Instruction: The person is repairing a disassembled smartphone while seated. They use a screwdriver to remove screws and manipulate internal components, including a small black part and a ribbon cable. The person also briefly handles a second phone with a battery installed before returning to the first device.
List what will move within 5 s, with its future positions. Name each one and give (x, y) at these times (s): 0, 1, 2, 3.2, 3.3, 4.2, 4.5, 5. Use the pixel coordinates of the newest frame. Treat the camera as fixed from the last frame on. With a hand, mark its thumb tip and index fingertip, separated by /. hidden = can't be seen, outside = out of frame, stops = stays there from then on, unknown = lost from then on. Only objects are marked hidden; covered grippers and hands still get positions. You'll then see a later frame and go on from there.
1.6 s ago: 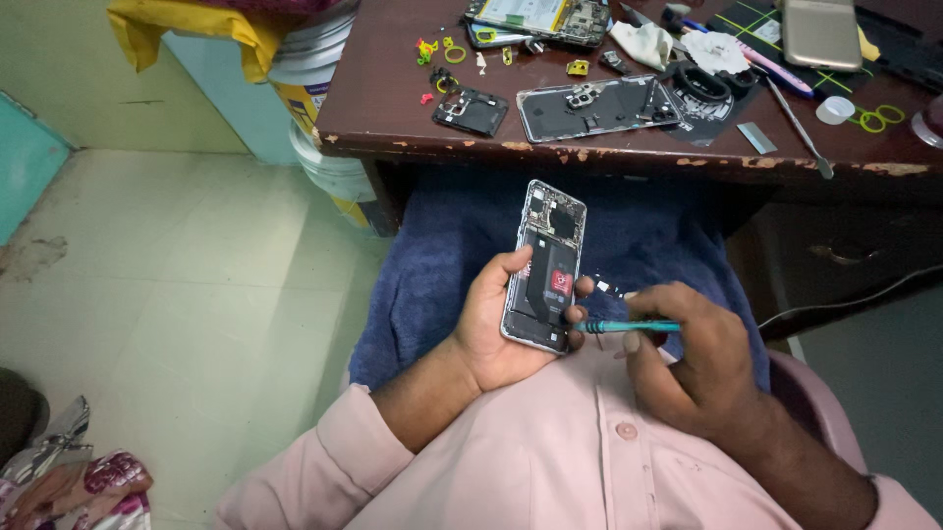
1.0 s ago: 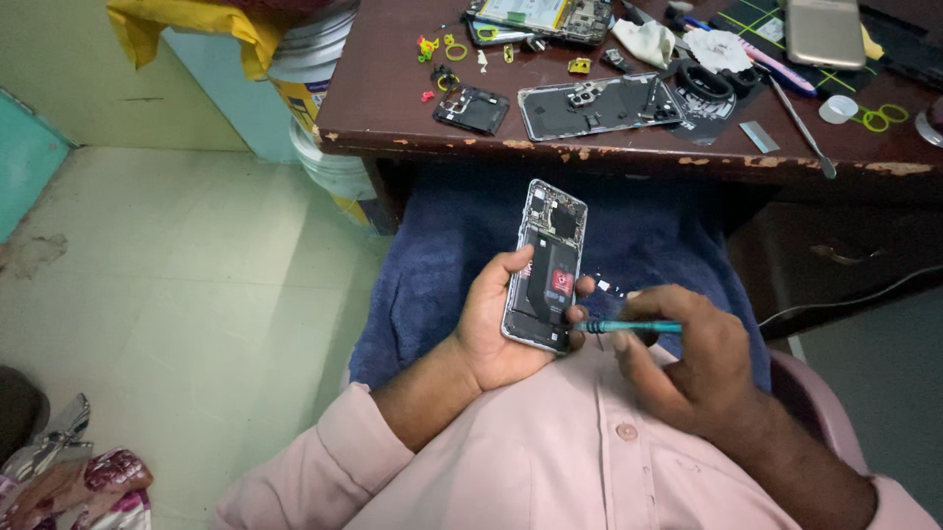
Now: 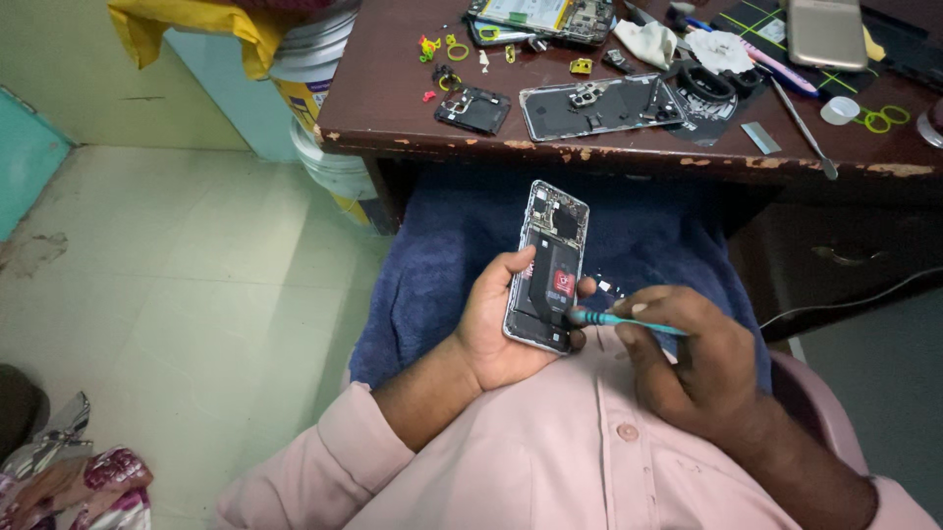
teal precision screwdriver: (619, 321) (653, 145) (625, 308) (576, 324) (576, 324) (640, 122) stops
left hand: (526, 249)/(572, 259) (523, 248)/(570, 259) (525, 247)/(576, 257) (536, 252)/(596, 275) (537, 253)/(595, 275) (536, 258)/(589, 267) stops
right hand: (624, 330)/(640, 308) (661, 160)/(664, 152) (621, 316)/(614, 289) (581, 345)/(589, 333) (585, 346)/(588, 332) (618, 123)/(632, 112) (611, 118)/(626, 106) (611, 115)/(631, 113)

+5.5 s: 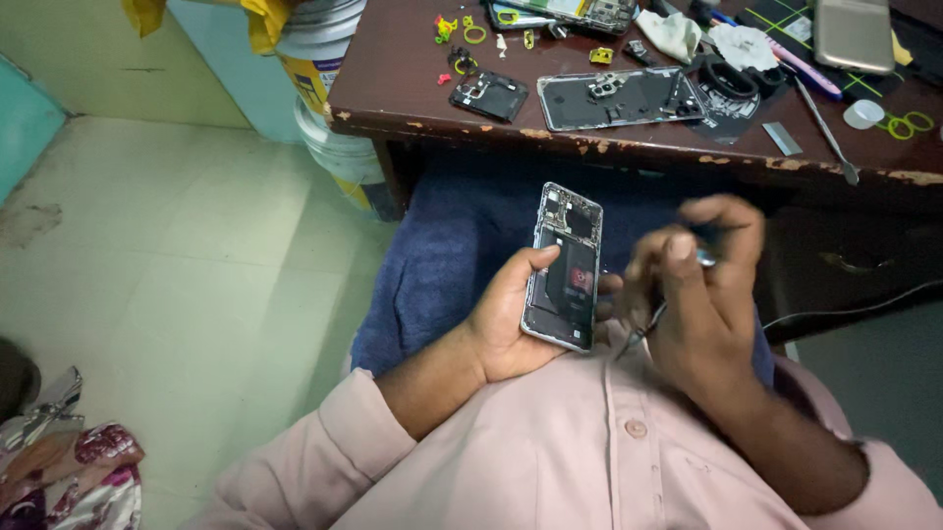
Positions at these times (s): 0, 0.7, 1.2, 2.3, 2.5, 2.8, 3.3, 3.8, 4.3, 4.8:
teal precision screwdriver: (670, 294) (665, 316) (664, 325) (650, 329) (650, 336) (657, 329) (652, 334) (650, 331) (659, 321) (650, 328)
right hand: (668, 253)/(676, 224) (654, 323)/(693, 271) (650, 329)/(686, 285) (632, 344)/(670, 298) (625, 349)/(669, 311) (639, 340)/(676, 300) (635, 349)/(667, 304) (626, 348)/(669, 306) (627, 343)/(680, 286) (626, 342)/(672, 292)

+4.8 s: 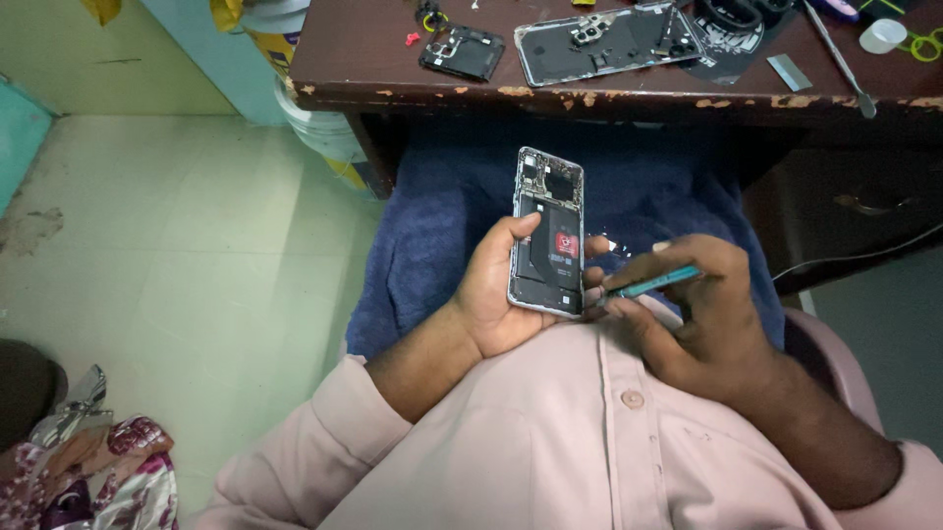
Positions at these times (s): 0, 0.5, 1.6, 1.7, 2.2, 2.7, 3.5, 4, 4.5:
opened smartphone with exposed battery: (547, 233) (545, 232) (544, 231) (544, 229) (540, 223) stops
left hand: (530, 216)/(588, 226) (527, 216)/(584, 222) (526, 213)/(583, 218) (525, 213)/(582, 219) (505, 193)/(582, 208) (494, 187)/(586, 203) (492, 186)/(588, 210) stops
right hand: (618, 304)/(661, 247) (620, 307)/(658, 253) (624, 307)/(655, 245) (628, 309)/(658, 248) (624, 304)/(660, 244) (639, 300)/(673, 244) (620, 295)/(662, 226) (621, 299)/(663, 228) (631, 294)/(672, 228)

